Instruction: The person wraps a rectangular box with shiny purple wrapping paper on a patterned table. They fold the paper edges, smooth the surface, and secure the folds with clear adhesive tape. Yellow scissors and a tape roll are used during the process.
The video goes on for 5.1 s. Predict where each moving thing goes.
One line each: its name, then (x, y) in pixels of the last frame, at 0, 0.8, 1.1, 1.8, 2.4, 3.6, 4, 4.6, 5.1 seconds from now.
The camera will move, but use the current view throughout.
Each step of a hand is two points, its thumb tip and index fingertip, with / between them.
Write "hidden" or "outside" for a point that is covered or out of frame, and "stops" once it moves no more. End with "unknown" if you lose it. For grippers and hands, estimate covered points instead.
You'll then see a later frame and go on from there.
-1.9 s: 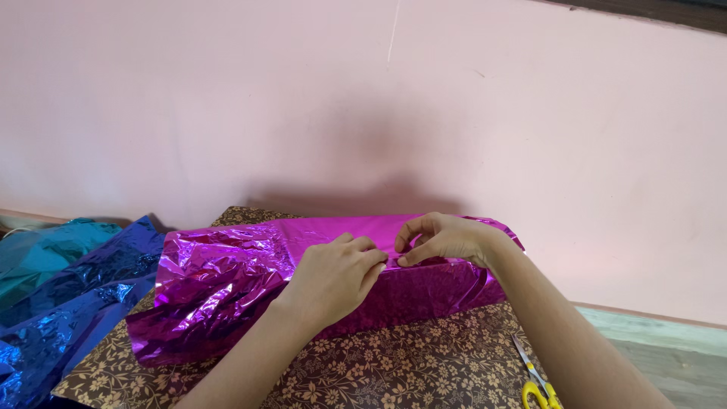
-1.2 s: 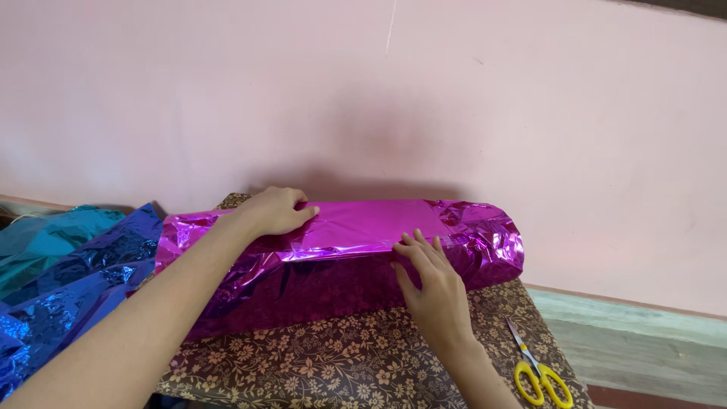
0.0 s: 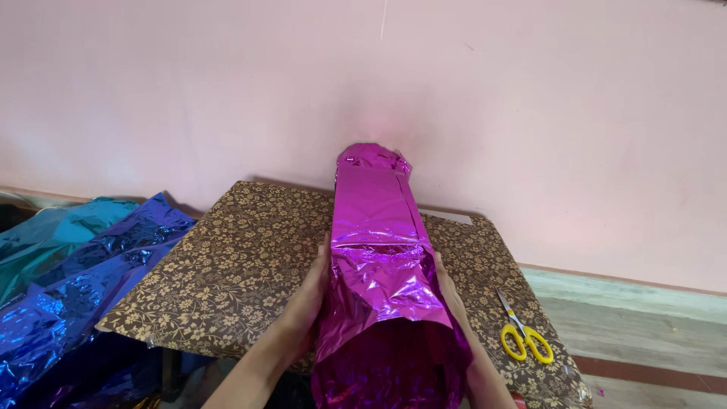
left hand: (321, 245)/(346, 245) (345, 293)/(331, 269) (351, 291)/(330, 274) (349, 309)/(362, 279) (333, 288)/(343, 278) (375, 330)/(368, 291) (372, 308)/(345, 231) (361, 283)/(363, 235) (360, 274)/(373, 240)
right hand: (436, 261)/(428, 237) (429, 305)/(437, 277) (417, 308)/(438, 276) (414, 319)/(419, 282) (425, 311)/(436, 287) (429, 315)/(437, 286) (417, 317)/(428, 287) (416, 316)/(409, 290) (404, 304)/(447, 246)

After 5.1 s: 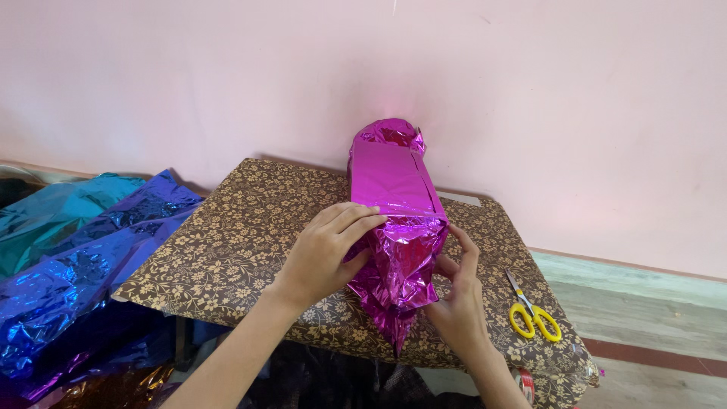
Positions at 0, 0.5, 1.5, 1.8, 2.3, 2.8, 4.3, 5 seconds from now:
left hand: (368, 252)/(382, 217) (373, 260)/(398, 231) (376, 321)/(384, 262) (369, 325)/(378, 267) (384, 304)/(380, 271) (381, 276)/(378, 266) (390, 283)/(385, 273) (380, 271)/(377, 255)
right hand: (410, 282)/(454, 226) (409, 272)/(433, 222) (422, 298)/(414, 251) (408, 317)/(411, 254) (412, 292)/(405, 275) (408, 270)/(411, 276) (405, 267)/(406, 271) (400, 280)/(403, 247)

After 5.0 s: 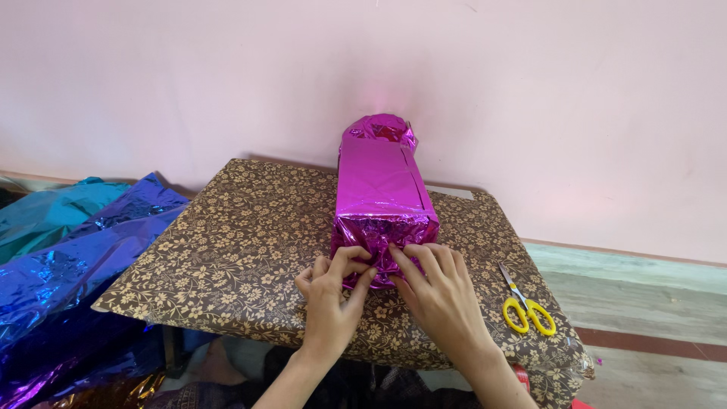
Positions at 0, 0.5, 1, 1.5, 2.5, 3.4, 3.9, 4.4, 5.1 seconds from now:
left hand: (373, 271)/(369, 255) (388, 290)/(387, 262) (379, 278)/(373, 261) (380, 275)/(373, 259) (374, 254)/(373, 207) (380, 253)/(374, 206) (387, 272)/(376, 213) (385, 248)/(372, 203) (369, 328)/(362, 297)
right hand: (394, 280)/(396, 246) (399, 278)/(398, 265) (389, 283)/(397, 248) (380, 279)/(403, 203) (385, 259)/(397, 208) (386, 258)/(398, 206) (399, 235)/(404, 212) (393, 252)/(408, 210) (397, 337)/(439, 270)

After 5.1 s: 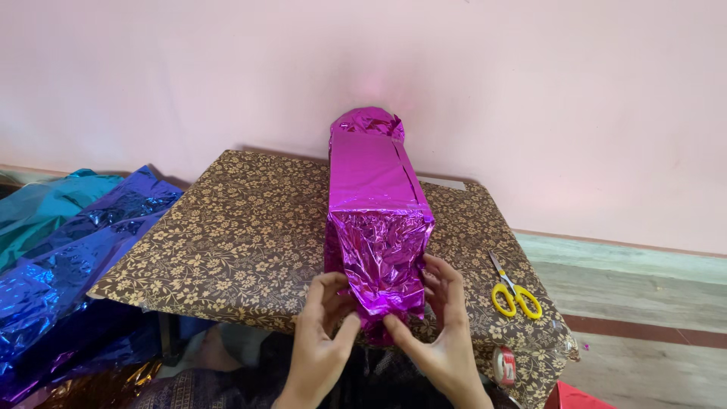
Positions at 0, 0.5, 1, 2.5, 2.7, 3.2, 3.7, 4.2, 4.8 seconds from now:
left hand: (360, 312)/(354, 283) (378, 326)/(362, 306) (397, 302)/(371, 288) (321, 335)/(308, 327) (333, 333)/(310, 331) (332, 339)/(305, 326) (288, 238)/(293, 215) (327, 259)/(318, 228) (319, 271)/(337, 252)
right hand: (387, 319)/(427, 256) (405, 317)/(442, 271) (427, 314)/(440, 293) (360, 299)/(361, 279) (354, 309)/(357, 301) (359, 314)/(365, 302) (533, 252)/(505, 246) (464, 243)/(408, 243) (472, 265)/(416, 260)

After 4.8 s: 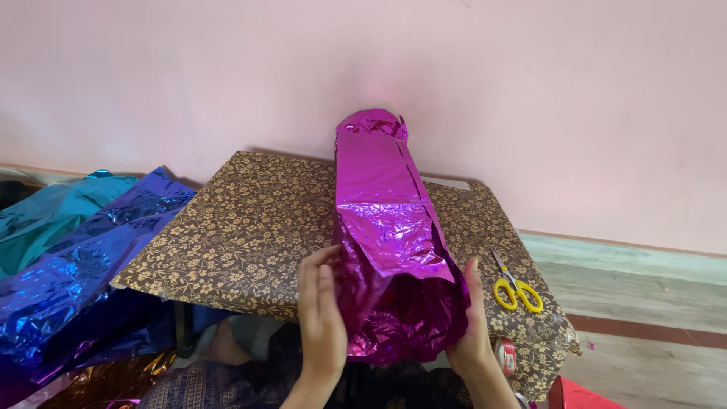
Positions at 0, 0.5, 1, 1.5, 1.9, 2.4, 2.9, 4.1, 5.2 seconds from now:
left hand: (327, 267)/(344, 249) (343, 265)/(339, 250) (365, 267)/(367, 202) (371, 252)/(367, 201) (366, 248)/(368, 203) (361, 248)/(368, 204) (362, 249)/(380, 213) (369, 312)/(377, 252) (370, 259)/(367, 248)
right hand: (475, 263)/(421, 258) (485, 263)/(439, 248) (485, 263)/(437, 250) (502, 322)/(499, 295) (436, 271)/(452, 222) (414, 259)/(425, 185) (411, 253)/(413, 223) (411, 285)/(404, 242) (402, 257)/(402, 254)

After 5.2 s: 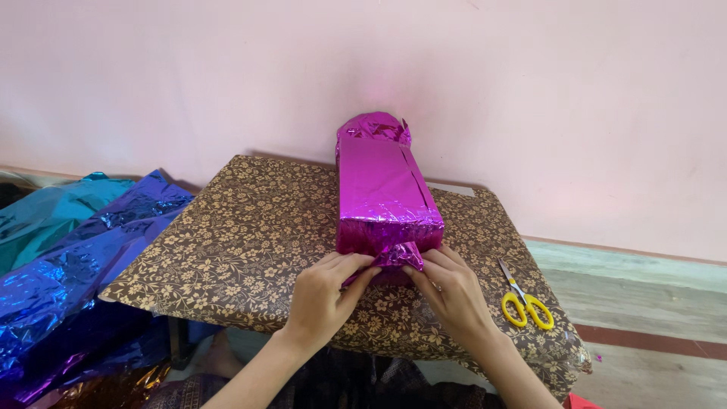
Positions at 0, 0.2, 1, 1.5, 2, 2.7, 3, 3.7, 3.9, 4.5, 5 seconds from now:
left hand: (374, 271)/(372, 259) (374, 261)/(370, 251) (381, 280)/(383, 245) (381, 275)/(383, 245) (384, 275)/(377, 256) (381, 267)/(374, 259) (382, 266)/(379, 257) (374, 275)/(373, 258) (376, 271)/(369, 260) (389, 273)/(383, 215) (391, 259)/(389, 216)
right hand: (408, 268)/(407, 264) (415, 258)/(426, 245) (414, 276)/(418, 235) (415, 272)/(413, 249) (413, 272)/(408, 257) (405, 266)/(417, 231) (392, 279)/(406, 191) (392, 270)/(397, 206) (393, 270)/(397, 206) (397, 270)/(401, 210) (403, 266)/(403, 208)

